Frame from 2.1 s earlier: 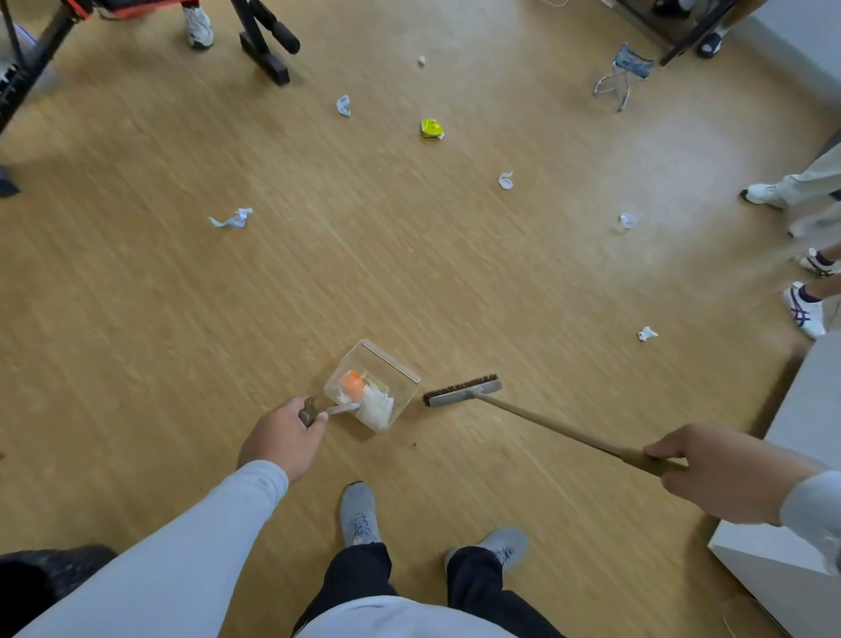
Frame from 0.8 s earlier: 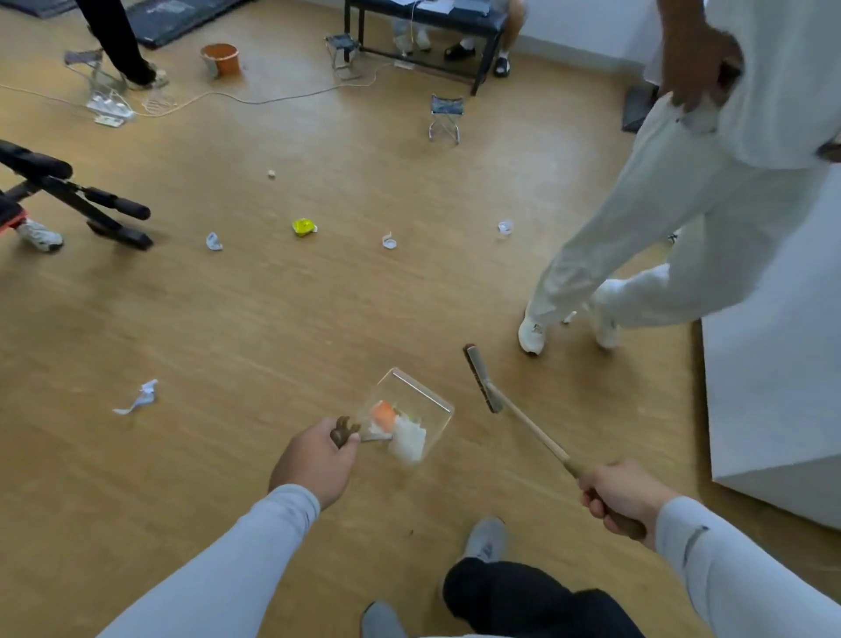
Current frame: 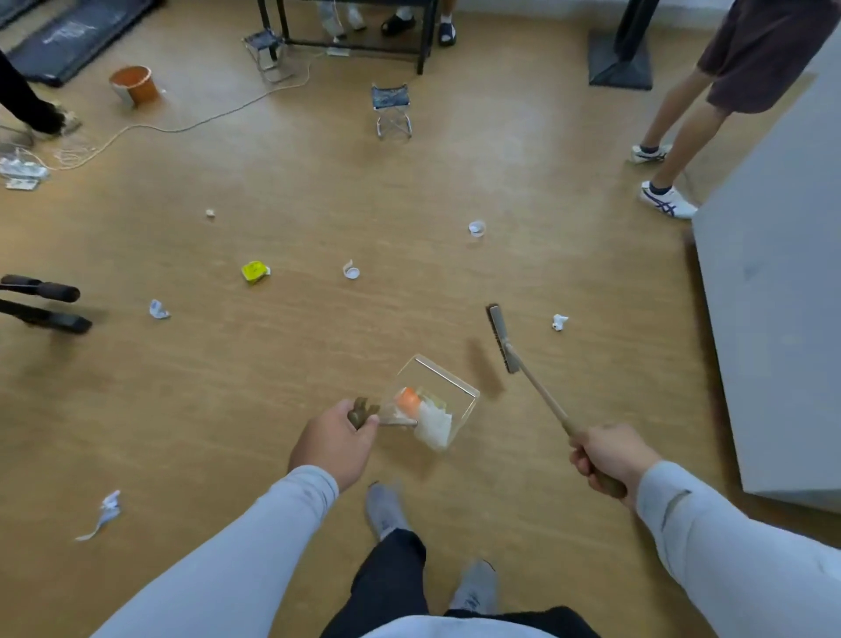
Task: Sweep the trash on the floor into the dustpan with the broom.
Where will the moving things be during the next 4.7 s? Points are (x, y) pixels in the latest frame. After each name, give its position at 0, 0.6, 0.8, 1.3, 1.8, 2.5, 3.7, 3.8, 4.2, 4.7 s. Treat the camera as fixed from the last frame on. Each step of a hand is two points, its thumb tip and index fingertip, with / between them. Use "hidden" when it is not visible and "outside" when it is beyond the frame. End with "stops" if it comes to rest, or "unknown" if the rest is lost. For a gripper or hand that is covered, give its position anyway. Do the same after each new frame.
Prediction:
broom with wooden handle: (543, 392) (580, 280) (596, 260) (627, 231) (604, 236) (608, 217) (552, 94) (552, 92) (530, 90) (515, 100)
clear long-handled dustpan: (430, 401) (448, 267) (473, 250) (525, 228) (526, 232) (526, 229) (480, 114) (485, 110) (481, 116) (477, 119)
white bottle cap with ring: (476, 229) (476, 229) (476, 229) (476, 229) (476, 229) (476, 229) (476, 229) (476, 229) (476, 229) (487, 101)
orange piece of trash: (409, 400) (432, 261) (457, 244) (511, 222) (515, 229) (515, 223) (469, 113) (473, 110) (470, 116) (467, 119)
white plastic wrapper: (434, 425) (446, 281) (471, 263) (523, 238) (523, 241) (524, 238) (483, 121) (487, 117) (483, 121) (480, 124)
left hand: (372, 414)/(367, 426) (413, 265)/(409, 271) (438, 245)/(434, 248) (503, 225)/(495, 230) (517, 225)/(510, 226) (513, 223)/(508, 225) (460, 113)/(457, 119) (466, 112)/(464, 115) (468, 118)/(467, 122) (469, 119)/(464, 125)
right hand: (574, 441)/(572, 450) (606, 319)/(599, 326) (623, 293)/(617, 299) (656, 257)/(650, 263) (627, 260)/(621, 266) (644, 234)/(641, 237) (579, 101)/(577, 108) (578, 97)/(577, 104) (558, 91)/(555, 95) (550, 93)/(546, 99)

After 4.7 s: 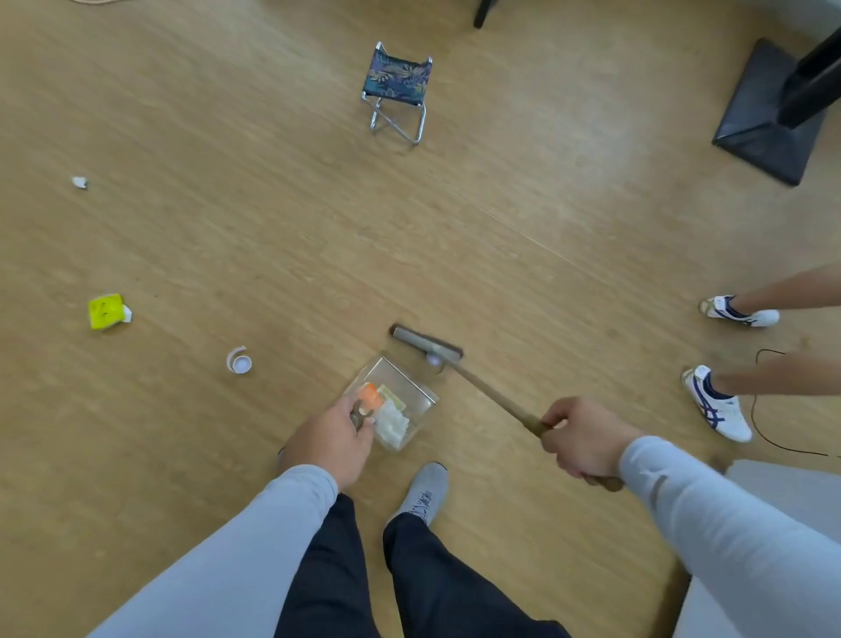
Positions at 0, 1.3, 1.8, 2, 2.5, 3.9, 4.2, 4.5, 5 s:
broom with wooden handle: (489, 391) (296, 342) (92, 357) (66, 350) (86, 395) outside outside outside outside
clear long-handled dustpan: (392, 403) (144, 444) (1, 487) (5, 475) (26, 466) outside outside outside outside
white bottle cap with ring: (434, 359) (164, 446) (18, 486) (21, 474) (38, 459) hidden hidden hidden hidden
white bottle cap with tear strip: (240, 363) (240, 363) (240, 363) (240, 363) (7, 426) outside outside outside outside
orange piece of trash: (371, 395) (116, 447) outside outside outside outside outside outside outside
white plastic wrapper: (390, 425) (158, 476) (18, 516) (24, 501) (41, 485) outside outside outside outside
left hand: (367, 412)/(362, 399) (65, 482)/(69, 466) outside outside outside/(9, 499) outside outside outside outside
right hand: (557, 440)/(546, 436) (357, 377)/(367, 389) (168, 367)/(174, 369) (143, 353)/(143, 352) (152, 373)/(162, 381) outside/(0, 188) outside outside outside

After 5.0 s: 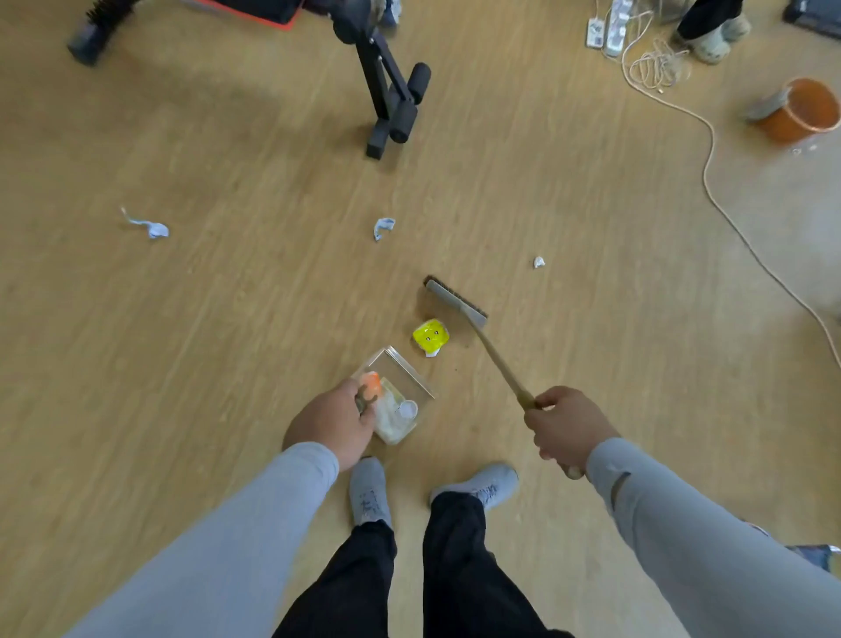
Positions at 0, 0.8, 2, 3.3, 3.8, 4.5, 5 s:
broom with wooden handle: (497, 359) (480, 406) (675, 307) (700, 233) (687, 211) (583, 136) (452, 114)
clear long-handled dustpan: (392, 395) (395, 398) (484, 328) (593, 246) (583, 248) (479, 214) (386, 220)
yellow plastic container: (431, 335) (399, 383) (484, 308) (585, 233) (575, 234) (467, 203) (373, 211)
white bottle cap with tear strip: (409, 409) (401, 412) (445, 348) (500, 328) (498, 328) (447, 308) (401, 308)
small white scrap: (539, 262) (539, 262) (539, 262) (623, 216) (600, 246) (501, 207) (402, 210)
orange piece of trash: (371, 384) (371, 385) (454, 317) (570, 243) (559, 245) (451, 223) (361, 232)
white plastic wrapper: (390, 422) (389, 426) (478, 360) (595, 266) (587, 267) (491, 239) (400, 238)
left hand: (370, 398)/(362, 392) (370, 404)/(363, 394) (442, 327)/(431, 331) (574, 247)/(557, 251) (568, 249)/(556, 254) (445, 236)/(445, 240) (370, 232)/(365, 244)
right hand: (540, 417)/(534, 415) (537, 460)/(531, 454) (736, 376)/(725, 380) (792, 257)/(779, 256) (761, 241)/(752, 240) (657, 159)/(652, 163) (515, 126)/(507, 128)

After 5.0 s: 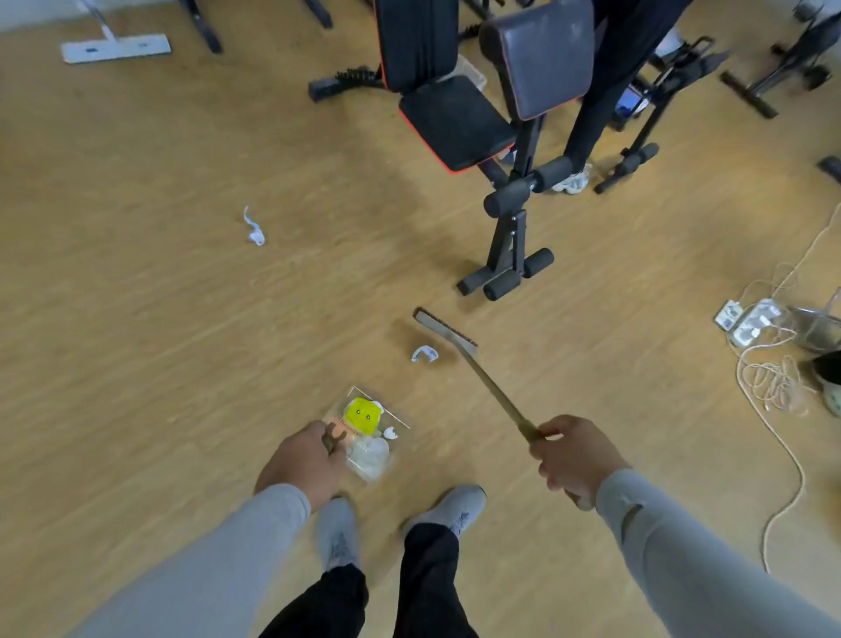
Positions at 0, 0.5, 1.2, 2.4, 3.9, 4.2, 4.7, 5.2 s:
broom with wooden handle: (491, 385) (472, 400) (463, 420) (361, 213) (199, 53) (191, 83) (174, 77) (180, 102)
clear long-handled dustpan: (368, 433) (369, 417) (361, 424) (197, 292) (137, 149) (126, 154) (115, 148) (113, 152)
yellow plastic container: (363, 416) (363, 402) (355, 407) (177, 272) (124, 140) (112, 148) (96, 143) (93, 149)
white bottle cap with tear strip: (378, 447) (379, 431) (372, 438) (227, 294) (152, 152) (141, 157) hidden hidden
curved crumpled paper: (424, 353) (402, 377) (382, 415) (221, 263) (152, 137) (141, 142) (125, 144) hidden
twisted paper with tail: (254, 232) (254, 232) (254, 232) (254, 232) (254, 232) (254, 232) (126, 126) (129, 142)
orange piece of trash: (338, 429) (341, 412) (331, 417) (162, 303) (113, 156) (105, 162) hidden hidden
white plastic wrapper: (367, 460) (370, 444) (362, 451) (220, 312) (149, 162) (138, 167) (125, 162) (123, 167)
left hand: (343, 438)/(334, 440) (350, 429)/(340, 428) (342, 432)/(335, 435) (108, 359)/(102, 364) (104, 162)/(102, 172) (88, 164)/(85, 177) stops
right hand: (538, 446)/(533, 437) (539, 437)/(531, 440) (539, 456)/(531, 457) (430, 234)/(425, 239) (242, 51)/(242, 59) (231, 86)/(232, 98) (225, 40)/(227, 48) (220, 82)/(224, 88)

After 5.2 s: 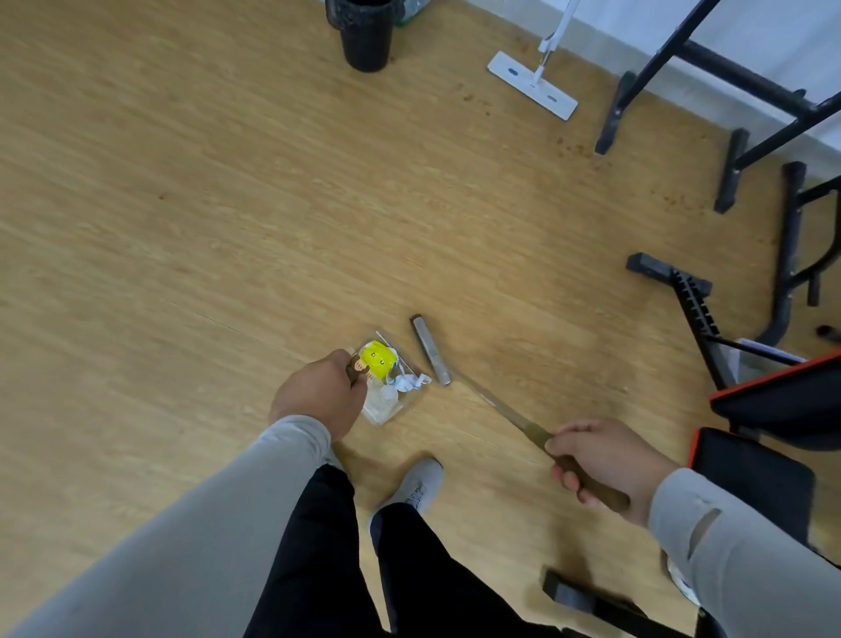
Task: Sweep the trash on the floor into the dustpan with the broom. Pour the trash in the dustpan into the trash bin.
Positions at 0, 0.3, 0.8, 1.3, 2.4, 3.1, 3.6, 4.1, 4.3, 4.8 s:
broom with wooden handle: (493, 401) (480, 410) (495, 364) (389, 194) outside outside outside outside outside outside
clear long-handled dustpan: (389, 378) (382, 382) (359, 369) (215, 229) outside outside outside outside outside outside
yellow plastic container: (377, 359) (365, 361) (351, 343) (200, 195) outside outside outside outside outside outside
twisted paper with tail: (411, 381) (398, 381) (386, 367) (252, 226) outside outside outside outside outside outside
orange piece of trash: hidden hidden (330, 364) (177, 223) outside outside outside outside outside outside
white plastic wrapper: (380, 404) (377, 406) (361, 394) (229, 262) outside outside outside outside outside outside
left hand: (358, 371)/(348, 377) (357, 375)/(345, 380) (306, 355)/(306, 355) (107, 210)/(113, 211) outside outside outside outside outside outside
right hand: (550, 450)/(547, 444) (571, 470)/(565, 461) (589, 435)/(580, 426) (444, 255)/(443, 268) outside outside outside outside outside outside

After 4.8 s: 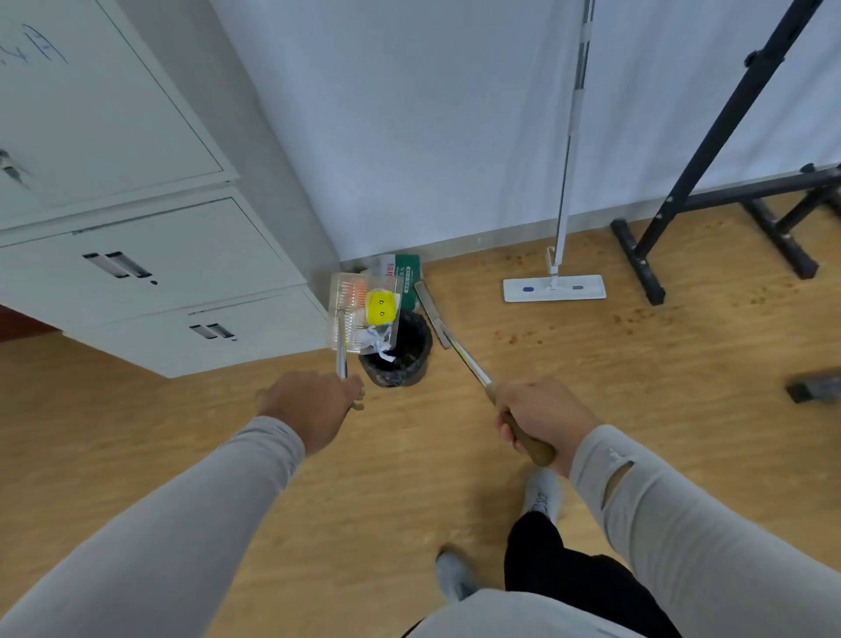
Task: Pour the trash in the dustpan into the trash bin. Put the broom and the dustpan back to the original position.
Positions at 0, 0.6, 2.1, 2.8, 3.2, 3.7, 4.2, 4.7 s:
broom with wooden handle: (473, 364) (480, 369) (490, 393) (488, 397) (477, 381) (473, 373) (488, 362) (562, 265)
clear long-handled dustpan: (364, 313) (360, 321) (378, 335) (377, 325) (366, 325) (370, 326) (356, 318) (414, 262)
orange piece of trash: (351, 293) (403, 330) hidden hidden hidden hidden hidden hidden
left hand: (340, 398)/(355, 384) (344, 393)/(353, 380) (345, 428)/(371, 418) (345, 419)/(368, 408) (339, 428)/(356, 418) (331, 420)/(354, 407) (328, 419)/(346, 410) (338, 233)/(327, 227)
right hand: (502, 407)/(496, 410) (510, 411)/(499, 411) (516, 438)/(501, 438) (512, 440)/(498, 445) (505, 427)/(500, 435) (511, 419)/(503, 421) (523, 407)/(514, 410) (619, 270)/(592, 283)

